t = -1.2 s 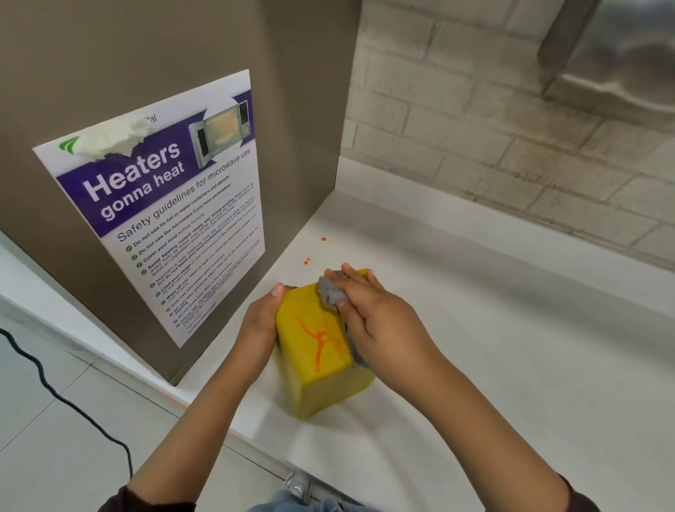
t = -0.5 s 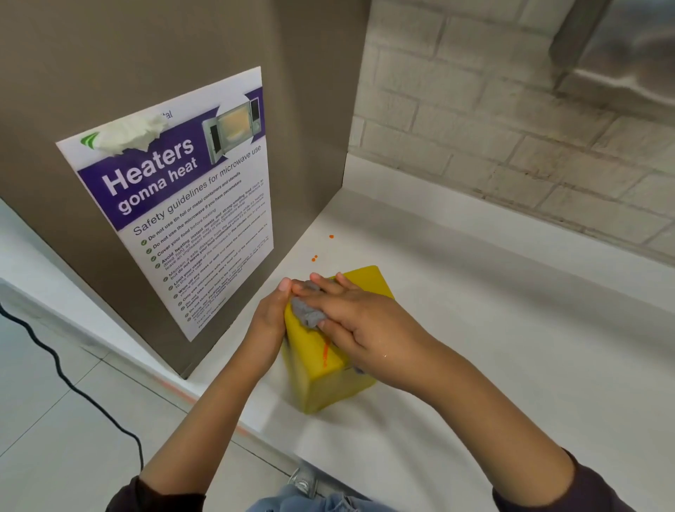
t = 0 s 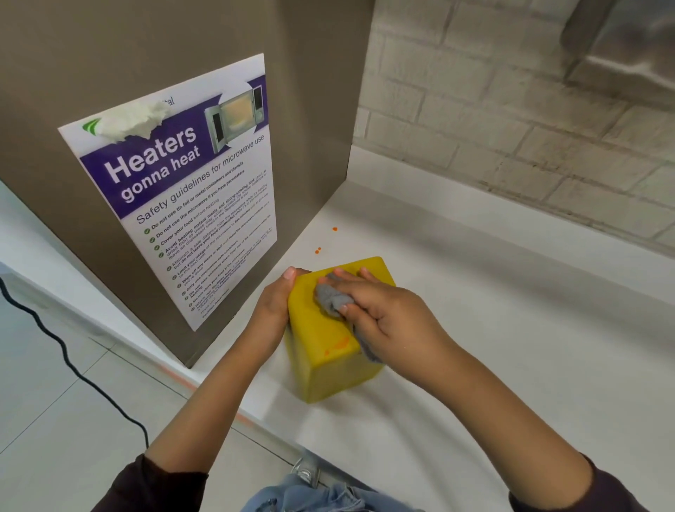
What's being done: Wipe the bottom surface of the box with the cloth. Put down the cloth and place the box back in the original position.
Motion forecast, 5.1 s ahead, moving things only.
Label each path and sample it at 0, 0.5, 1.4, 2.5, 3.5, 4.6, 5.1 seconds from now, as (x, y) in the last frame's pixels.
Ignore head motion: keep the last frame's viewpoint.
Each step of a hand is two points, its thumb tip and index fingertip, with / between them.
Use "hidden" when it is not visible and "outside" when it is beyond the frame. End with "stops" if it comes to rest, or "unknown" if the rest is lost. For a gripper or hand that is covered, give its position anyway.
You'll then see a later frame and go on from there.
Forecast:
yellow tissue box: (335, 330) (342, 325) (351, 330) (349, 335) (340, 354) (430, 363) (430, 363)
gray cloth: (340, 306) (345, 361) (481, 357) (487, 321) (456, 347) outside outside
left hand: (294, 264)/(320, 279) (291, 265)/(317, 278) (331, 255)/(341, 272) (338, 303)/(327, 259) (313, 451)/(341, 368) (620, 483)/(641, 489) outside
right hand: (338, 301)/(317, 278) (339, 366)/(320, 356) (480, 330)/(452, 312) (460, 312)/(458, 287) (450, 343)/(448, 326) outside outside

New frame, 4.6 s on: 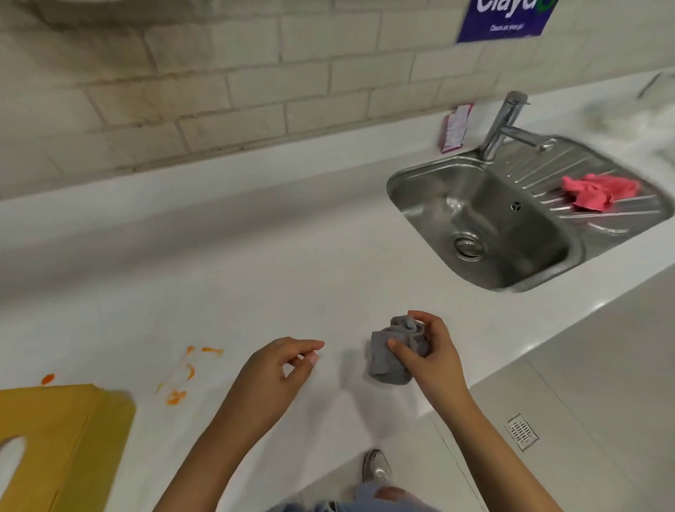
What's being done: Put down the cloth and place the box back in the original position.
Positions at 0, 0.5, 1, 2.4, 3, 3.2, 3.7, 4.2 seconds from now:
yellow tissue box: (47, 454) (47, 454) (47, 454) outside (66, 265) (72, 268) (2, 260) outside
gray cloth: (398, 349) (513, 302) (498, 312) hidden hidden hidden hidden hidden
left hand: (316, 354)/(328, 345) (422, 315)/(431, 307) (204, 392)/(217, 372) outside (22, 241)/(30, 261) (27, 248)/(38, 259) outside outside
right hand: (389, 343)/(407, 317) (488, 307)/(493, 283) (313, 335)/(303, 319) (9, 373)/(70, 305) (123, 275)/(142, 249) (122, 275)/(151, 243) (85, 263)/(89, 228) (59, 253)/(57, 223)

